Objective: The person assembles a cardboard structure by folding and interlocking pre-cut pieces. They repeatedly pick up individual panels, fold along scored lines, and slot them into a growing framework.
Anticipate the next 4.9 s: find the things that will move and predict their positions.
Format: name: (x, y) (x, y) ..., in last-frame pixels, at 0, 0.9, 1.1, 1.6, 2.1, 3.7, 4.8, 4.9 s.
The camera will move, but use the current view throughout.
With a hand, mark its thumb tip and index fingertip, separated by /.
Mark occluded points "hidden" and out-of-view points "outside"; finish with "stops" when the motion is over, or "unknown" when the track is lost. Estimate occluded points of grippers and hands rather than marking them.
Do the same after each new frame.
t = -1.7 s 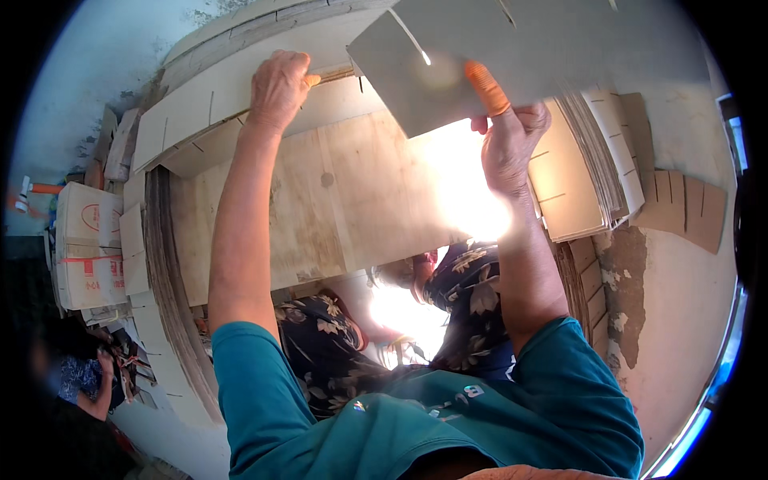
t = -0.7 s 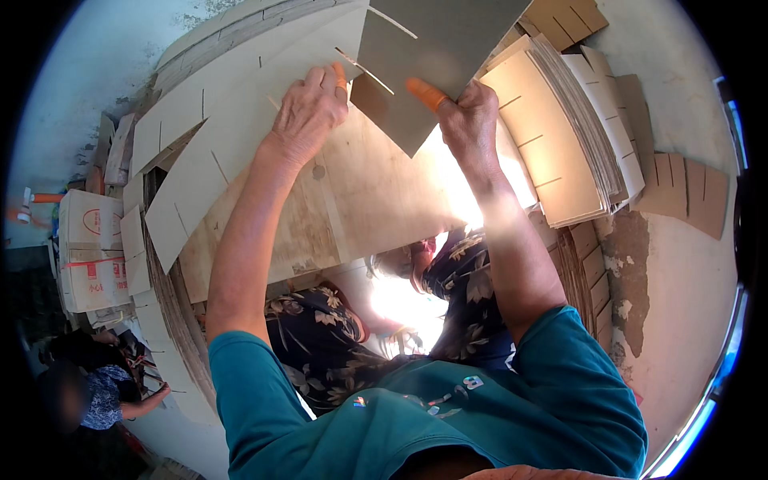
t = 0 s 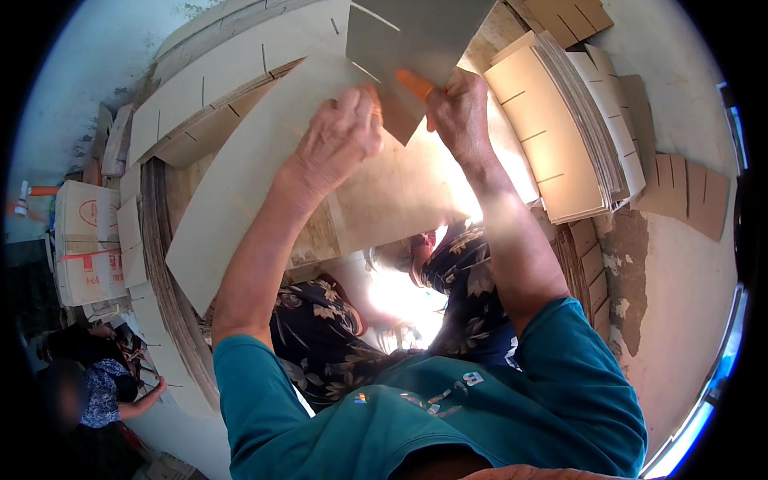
short slotted cardboard panel: (414, 42) (395, 37) (401, 37) (401, 36) (400, 32) (403, 32) (378, 103) (379, 105)
long slotted cardboard strip: (288, 138) (342, 161) (341, 162) (344, 164) (351, 160) (379, 176) (383, 209) (383, 213)
long slotted cardboard strip: (234, 66) (229, 77) (228, 80) (234, 110) (253, 121) (336, 153) (346, 218) (346, 221)
long slotted cardboard strip: hidden hidden hidden hidden (199, 88) (217, 77) (268, 185) (268, 186)
left hand: (350, 121)/(364, 104) (292, 60)/(291, 51) (298, 57)/(298, 47) (293, 62)/(306, 33) (318, 92)/(336, 62) (279, 38)/(295, 14) (312, 144)/(296, 111) (315, 147)/(295, 111)
right hand: (406, 78)/(408, 76) (393, 88)/(395, 91) (395, 87)/(397, 90) (397, 85)/(398, 89) (423, 86)/(404, 66) (419, 84)/(426, 83) (394, 111)/(387, 108) (385, 109)/(380, 107)

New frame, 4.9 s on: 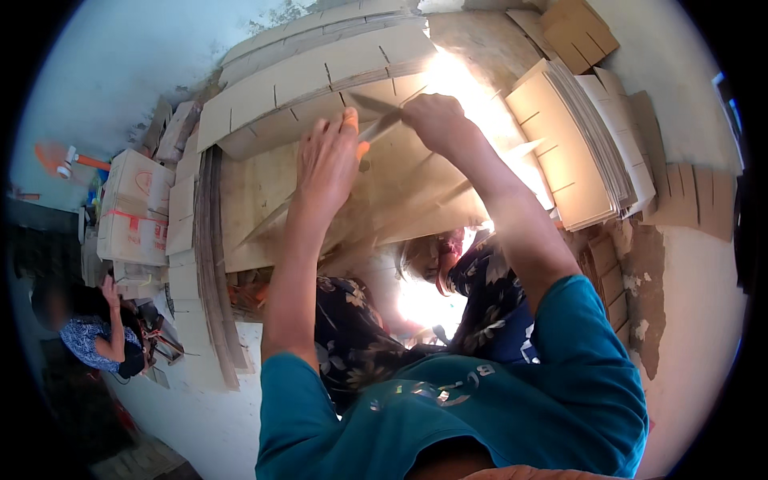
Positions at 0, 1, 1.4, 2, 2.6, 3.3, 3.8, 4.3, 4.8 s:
short slotted cardboard panel: (414, 120) (461, 152) (457, 149) hidden hidden (439, 135) (431, 146) hidden hidden
long slotted cardboard strip: (414, 210) (412, 206) (409, 210) (399, 219) (331, 246) (337, 239) (378, 224) (377, 223) (366, 233)
long slotted cardboard strip: (384, 202) (389, 188) (387, 188) (357, 196) (317, 223) (322, 215) (344, 205) (339, 205) (317, 217)
long slotted cardboard strip: (324, 168) (344, 171) (336, 178) (320, 185) (289, 204) (290, 198) (308, 189) (301, 190) (278, 206)
short slotted cardboard panel: (562, 150) (560, 145) (573, 124) (413, 140) (398, 141) (407, 171) (398, 177) hidden hidden
short slotted cardboard panel: hidden hidden hidden (559, 146) (559, 146) (559, 146) (569, 131) (420, 162) (346, 181)
left hand: (364, 144)/(349, 115) (377, 221)/(372, 198) (374, 222)/(371, 209) (379, 225)/(374, 217) (386, 222)/(384, 219) (391, 216)/(384, 204) (340, 237)/(322, 217) (342, 238)/(338, 227) (346, 238)/(345, 230)
right hand: (419, 123)/(415, 122) (586, 164)/(601, 149) (593, 114)/(597, 94) (453, 152)/(434, 121) (454, 169)/(425, 127) (524, 109)/(523, 88) (591, 152)/(603, 140) (455, 150)/(443, 93) (391, 169)/(367, 156)

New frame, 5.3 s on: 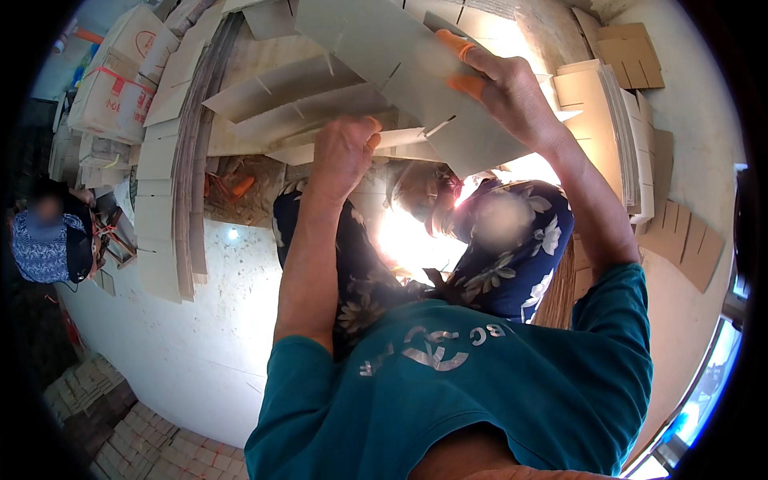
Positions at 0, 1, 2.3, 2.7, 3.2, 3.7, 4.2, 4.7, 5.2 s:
short slotted cardboard panel: hidden hidden hidden (515, 92) (512, 89) (508, 87) (505, 84) (499, 72) (495, 69)
long slotted cardboard strip: (396, 139) (396, 136) (405, 131) (420, 128) (405, 126) (350, 140) (346, 140) (348, 141) (364, 137)
long slotted cardboard strip: (342, 104) (338, 102) (370, 100) (412, 88) (391, 92) (300, 109) (293, 110) (296, 112) (398, 87)
long slotted cardboard strip: (306, 79) (302, 76) (355, 61) (392, 56) (371, 57) (263, 88) (255, 87) (257, 91) (356, 60)
short slotted cardboard panel: hidden hidden hidden (462, 94) (465, 92) (467, 89) (470, 87) (454, 84) (449, 78)
short slotted cardboard panel: (414, 72) (394, 67) (389, 92) (385, 95) (382, 99) (399, 109) (415, 119) (432, 130) (376, 138)
short slotted cardboard panel: (590, 132) (590, 132) (590, 132) (587, 142) (619, 123) (316, 68) (297, 88) (295, 99) (281, 94)
assembled cardboard divider grid: hidden hidden hidden (424, 95) (404, 94) (375, 99) (381, 100) (368, 95) (370, 92)
left hand: (377, 138)/(377, 127) (380, 133)/(380, 122) (375, 131)/(377, 111) (322, 146)/(310, 111) (307, 155)/(297, 127) (318, 141)/(319, 131) (318, 137)/(320, 126) (321, 135)/(321, 125) (319, 139)/(311, 112)
right hand: (471, 77)/(453, 59) (445, 76)/(428, 46) (430, 76)/(420, 62) (597, 169)/(618, 156) (637, 115)/(649, 116) (356, 78)/(338, 31) (340, 81)/(311, 44) (338, 93)/(312, 69) (324, 106)/(319, 100)

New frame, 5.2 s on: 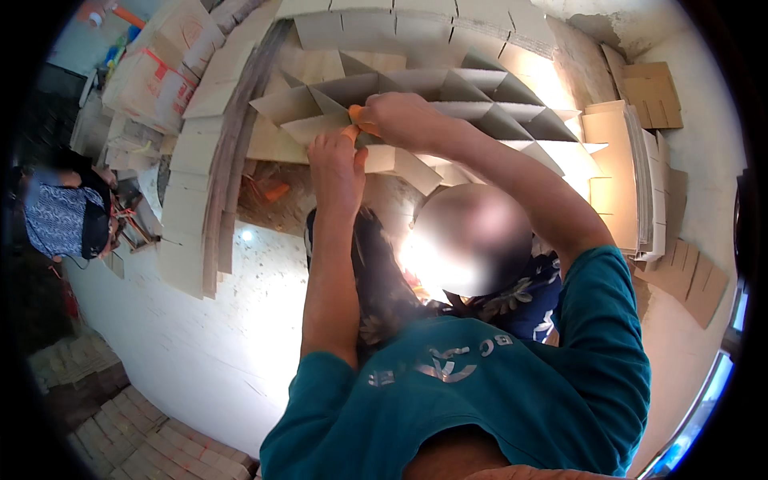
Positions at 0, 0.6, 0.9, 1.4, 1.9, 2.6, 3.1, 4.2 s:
assembled cardboard divider grid: (414, 118) (423, 107) (221, 71) (199, 123) (210, 93) stops
short slotted cardboard panel: (610, 174) (610, 174) (610, 174) (610, 182) (646, 168) (591, 65) (584, 70) (558, 50)
long slotted cardboard strip: hidden outside outside outside outside (401, 0) (414, 37) (487, 99)
left hand: (362, 157)/(357, 130) (370, 99)/(382, 84) (213, 139)/(209, 114) (224, 156)/(209, 148) (422, 33)/(418, 0) (457, 13)/(455, 8) (459, 43)/(479, 29) (455, 22)/(457, 11)
right hand: (370, 126)/(365, 119) (489, 139)/(477, 108) (597, 108)/(602, 85) (627, 199)/(645, 196) (663, 185)/(662, 200) (596, 81)/(591, 83) (579, 79)/(575, 81) (550, 72)/(545, 71)

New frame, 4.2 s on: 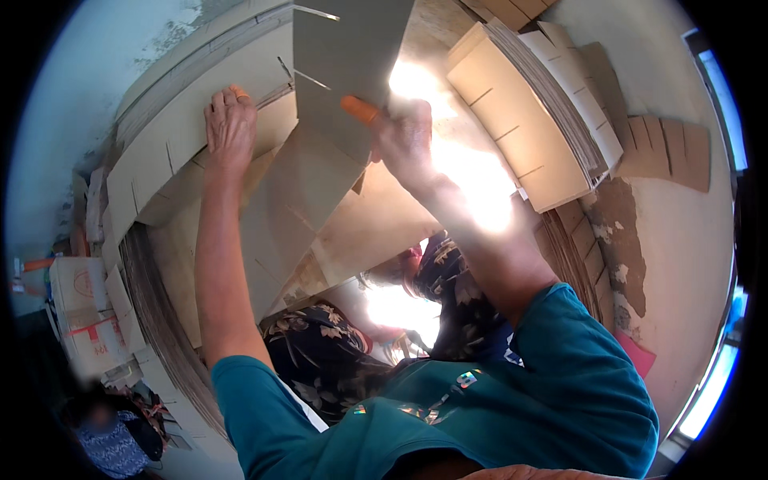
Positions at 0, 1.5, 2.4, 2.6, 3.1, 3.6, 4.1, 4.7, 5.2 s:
short slotted cardboard panel: (348, 54) (357, 58) (344, 65) (336, 62) (368, 130) (383, 163) (401, 172) (402, 162) hidden
long slotted cardboard strip: (306, 198) (355, 176) (347, 200) (347, 203) (361, 248) (344, 245) (351, 242) (355, 229) (356, 243)
long slotted cardboard strip: (198, 114) (250, 210) (289, 195) (290, 198) (321, 231) (311, 228) (323, 214) (316, 214) (292, 235)
long slotted cardboard strip: hidden (190, 134) (169, 145) (172, 158) (233, 221) (257, 225) (273, 234) (262, 228) (248, 245)
short slotted cardboard panel: (518, 120) (518, 120) (518, 120) (518, 120) (518, 120) (518, 120) (527, 127) (581, 124) (377, 329)
left hand: (243, 104)/(237, 90) (336, 173)/(325, 131) (219, 90)/(223, 69) (239, 98)/(241, 71) (260, 186)/(255, 146) (292, 193)/(262, 156) (326, 257)/(299, 230) (320, 263)/(312, 247) (334, 267)/(329, 257)
right hand: (350, 100)/(351, 94) (362, 94)/(374, 97) (356, 106)/(367, 102) (351, 111)/(360, 97) (347, 141)/(341, 138) (411, 99)/(403, 79) (546, 127)/(562, 116) (603, 82)/(598, 70) (419, 196)/(396, 149)

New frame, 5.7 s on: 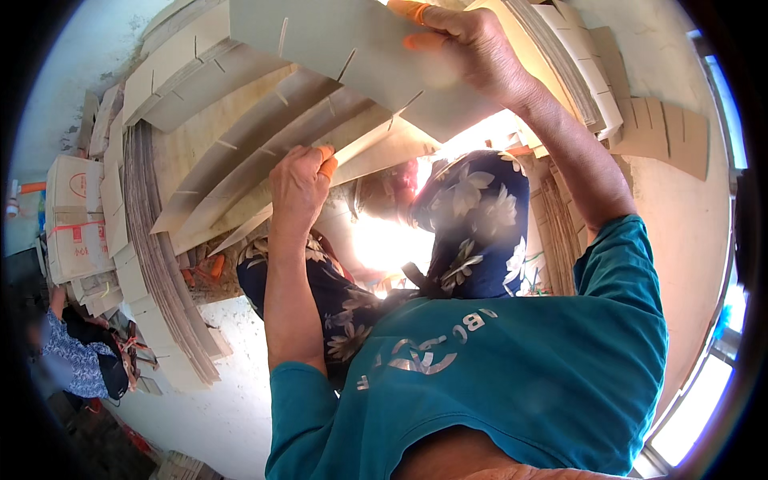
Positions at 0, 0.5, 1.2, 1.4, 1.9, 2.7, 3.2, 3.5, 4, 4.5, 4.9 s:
short slotted cardboard panel: hidden hidden hidden (346, 50) (354, 54) (414, 80) (418, 79) (369, 63) (338, 38) (339, 39) (369, 47)
long slotted cardboard strip: (360, 150) (356, 155) (339, 169) (341, 171) (341, 165) (360, 150) (364, 146) (341, 156) (312, 179) stops
long slotted cardboard strip: (294, 138) (290, 141) (283, 145) (289, 147) (290, 138) (301, 132) (311, 126) (291, 138) (247, 169) stops
long slotted cardboard strip: (252, 132) (249, 134) (243, 134) (245, 127) (246, 124) (260, 113) (264, 112) (246, 122) (209, 152) stops
short slotted cardboard panel: (366, 58) (351, 69) (339, 90) (340, 94) (333, 95) (352, 111) (361, 110) (346, 113) hidden hidden hidden
short slotted cardboard panel: (540, 66) (540, 66) (540, 66) (540, 66) (540, 66) (540, 66) (564, 65) (493, 95) (237, 143) (233, 155) (228, 153)
left hand: (333, 162)/(329, 151) (332, 162)/(328, 152) (246, 112)/(241, 115) (245, 106)/(245, 110) (246, 104)/(245, 107) (231, 131)/(208, 108) (287, 181)/(263, 154) (292, 193)/(278, 171) (294, 188)/(290, 176) (290, 185)/(288, 177) (291, 182)/(288, 175)
right hand: (420, 34)/(391, 19) (407, 66)/(384, 38) (389, 80)/(357, 64) (377, 81)/(351, 64) (368, 91)/(348, 78) (517, 62)/(525, 37) (568, 73)/(579, 72) (493, 28)/outside (328, 107)/(304, 85) (331, 98)/(294, 77) (322, 105)/(287, 84)

